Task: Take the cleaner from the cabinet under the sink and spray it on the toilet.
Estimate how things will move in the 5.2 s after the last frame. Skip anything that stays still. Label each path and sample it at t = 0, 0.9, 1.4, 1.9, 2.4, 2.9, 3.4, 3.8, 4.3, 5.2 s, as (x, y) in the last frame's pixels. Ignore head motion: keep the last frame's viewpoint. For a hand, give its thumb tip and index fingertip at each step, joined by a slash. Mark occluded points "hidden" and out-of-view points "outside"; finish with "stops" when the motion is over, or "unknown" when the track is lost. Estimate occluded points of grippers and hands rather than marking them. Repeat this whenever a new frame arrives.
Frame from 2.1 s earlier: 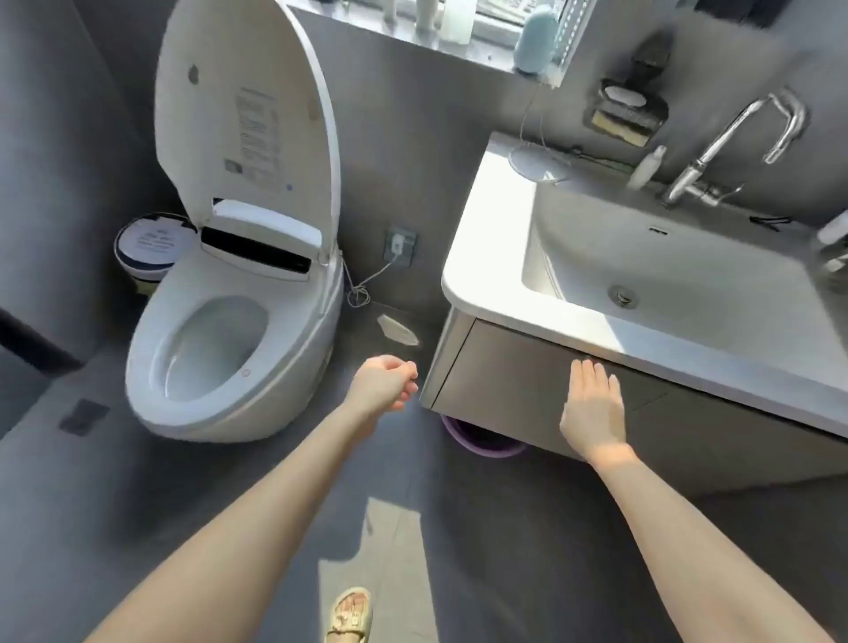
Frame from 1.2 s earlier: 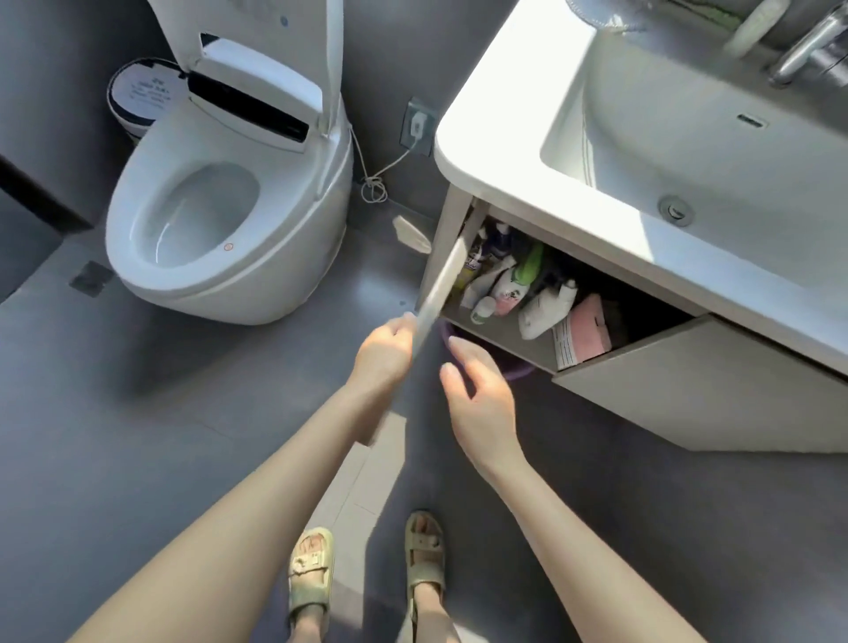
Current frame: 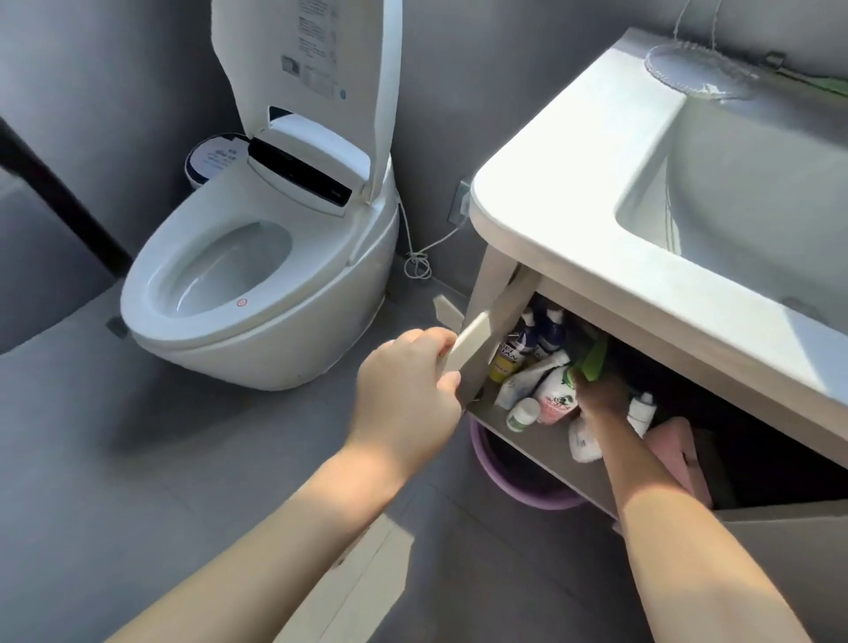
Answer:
beige cabinet door: (457, 358) (511, 546) stops
pink spray bottle with green trigger: (563, 387) (731, 554) outside (15, 240) (154, 263) (157, 278) (146, 294) (140, 312) (171, 323) (130, 328)
left hand: (453, 366)/(457, 337) (405, 436)/(401, 352) outside (18, 326)/(40, 276) (124, 311)/(125, 286) (134, 314)/(140, 300) (129, 328)/(130, 317) (135, 350)/(141, 353) (130, 288)/(135, 290) (109, 288)/(112, 289)
right hand: (568, 361)/(585, 379) outside unknown

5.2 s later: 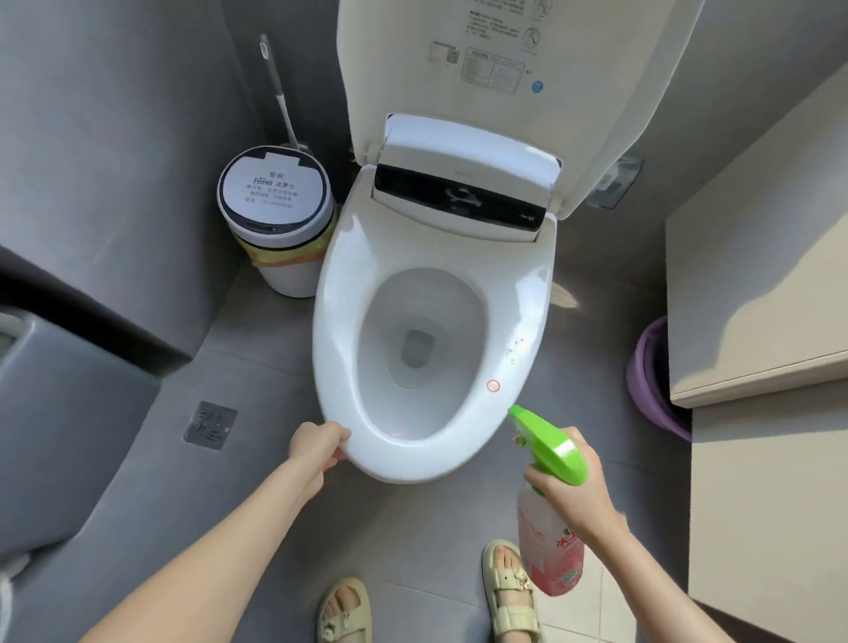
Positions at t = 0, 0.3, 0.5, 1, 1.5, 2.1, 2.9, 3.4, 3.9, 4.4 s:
pink spray bottle with green trigger: (549, 514) (593, 555) (587, 556) (564, 456) (522, 392) (393, 452) (405, 456) (386, 403) (401, 516) (398, 530)
white toilet seat: (424, 342) (436, 309) (457, 241) (508, 22) outside (508, 36) stops
left hand: (343, 437)/(344, 437) (335, 373)/(330, 382) (361, 231)/(353, 248) outside outside (340, 245)/(373, 230) (309, 341)/(349, 327) (363, 426)/(364, 385) (350, 486)/(356, 459) (325, 404)/(334, 401)
right hand: (531, 476)/(522, 454) (569, 504)/(570, 481) (568, 498)/(573, 479) (535, 406)/(530, 385) (498, 345)/(495, 337) (391, 375)/(404, 375) (447, 404)/(459, 407) (423, 375)/(445, 352) (404, 443)/(408, 428) (425, 444)/(431, 445)

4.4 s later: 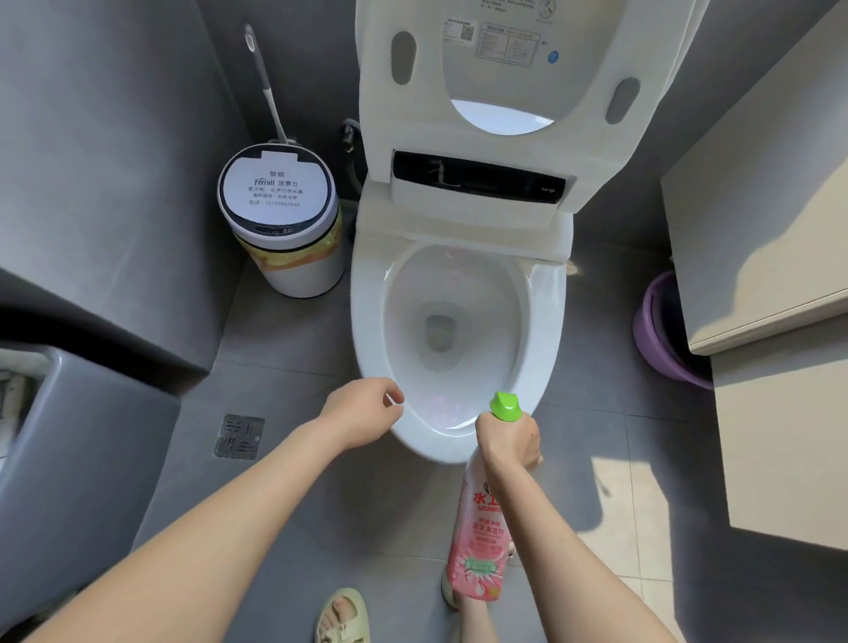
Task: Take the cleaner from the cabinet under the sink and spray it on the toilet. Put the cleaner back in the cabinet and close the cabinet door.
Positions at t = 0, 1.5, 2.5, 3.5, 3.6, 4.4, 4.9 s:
beige cabinet door: (788, 431) (788, 431) (788, 431) (788, 431) (788, 431) (773, 403) (760, 387)
pink spray bottle with green trigger: (484, 506) (464, 332) (510, 567) hidden outside outside outside
left hand: (398, 398)/(402, 395) (365, 280)/(372, 283) (358, 374)/(367, 368) outside outside outside outside
right hand: (494, 423)/(497, 423) (460, 292)/(468, 284) (493, 466)/(503, 459) unknown

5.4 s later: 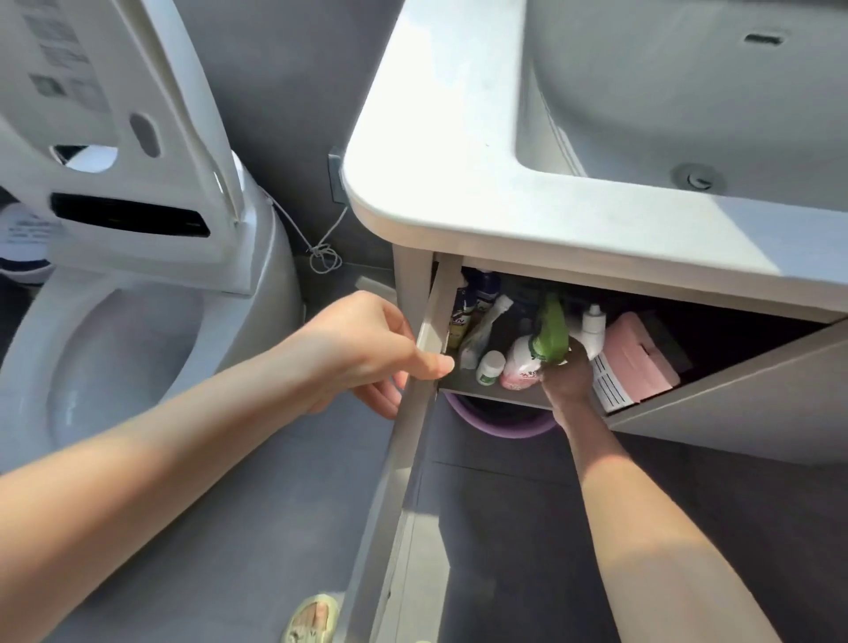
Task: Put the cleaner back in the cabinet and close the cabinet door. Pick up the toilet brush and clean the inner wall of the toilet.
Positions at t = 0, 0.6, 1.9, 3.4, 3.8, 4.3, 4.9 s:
beige cabinet door: (404, 444) (469, 481) (600, 429) hidden hidden hidden hidden
pink spray bottle with green trigger: (533, 351) (564, 373) hidden hidden hidden hidden hidden
white and grey toilet brush: (38, 142) (38, 142) (38, 142) (38, 142) (38, 149) outside outside
left hand: (456, 361)/(414, 366) (471, 368)/(461, 397) outside outside outside outside outside
right hand: (544, 366)/(554, 341) (604, 385)/(583, 379) (318, 453)/(323, 436) outside (7, 119)/(19, 118) outside outside

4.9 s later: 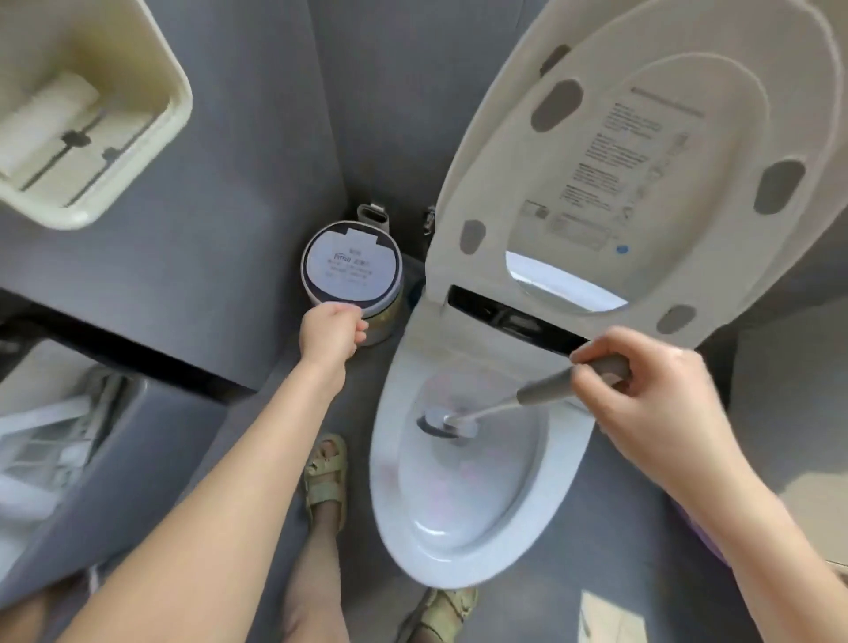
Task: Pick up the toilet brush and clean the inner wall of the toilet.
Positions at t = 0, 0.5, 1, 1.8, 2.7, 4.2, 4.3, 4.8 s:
white and grey toilet brush: (510, 402) (483, 498) (472, 478) (449, 539) (432, 480) (439, 433) (440, 455) (421, 476)
left hand: (355, 310)/(365, 310) (356, 457)/(365, 455) (366, 501)/(374, 500) (377, 466)/(387, 463) (407, 421)/(414, 418) (458, 362)/(457, 361) (456, 365)/(453, 364) (461, 396)/(462, 397)
right hand: (574, 375)/(566, 374) (502, 515)/(511, 514) (483, 520)/(474, 512) (479, 562)/(472, 543) (463, 527)/(455, 493) (449, 485)/(450, 451) (442, 544)/(442, 502) (440, 566)/(438, 502)

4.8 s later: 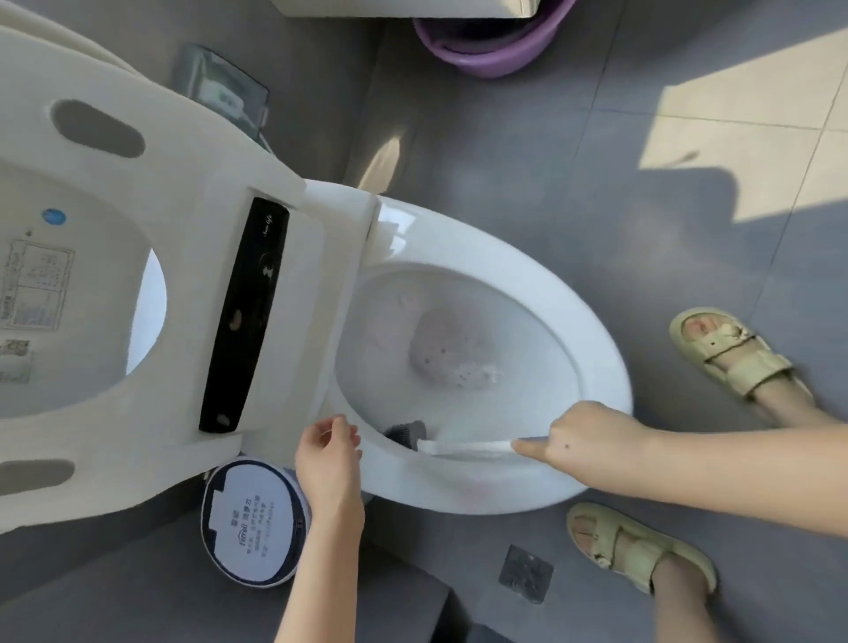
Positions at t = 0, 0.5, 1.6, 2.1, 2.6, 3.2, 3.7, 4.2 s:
white and grey toilet brush: (477, 447) (457, 386) (441, 347) (434, 315) (433, 276) (568, 408) (499, 345) (500, 381)
left hand: (338, 418)/(343, 414) (325, 341)/(330, 335) (318, 386)/(322, 378) (315, 452)/(318, 442) (346, 543)/(351, 526) outside/(475, 630) outside (451, 607)/(446, 594)
right hand: (590, 430)/(508, 423) (526, 415)/(482, 381) (502, 385)/(461, 339) (515, 324)/(452, 302) (510, 222)/(455, 251) (576, 348)/(591, 344) (499, 306)/(502, 302) (504, 331)/(524, 320)

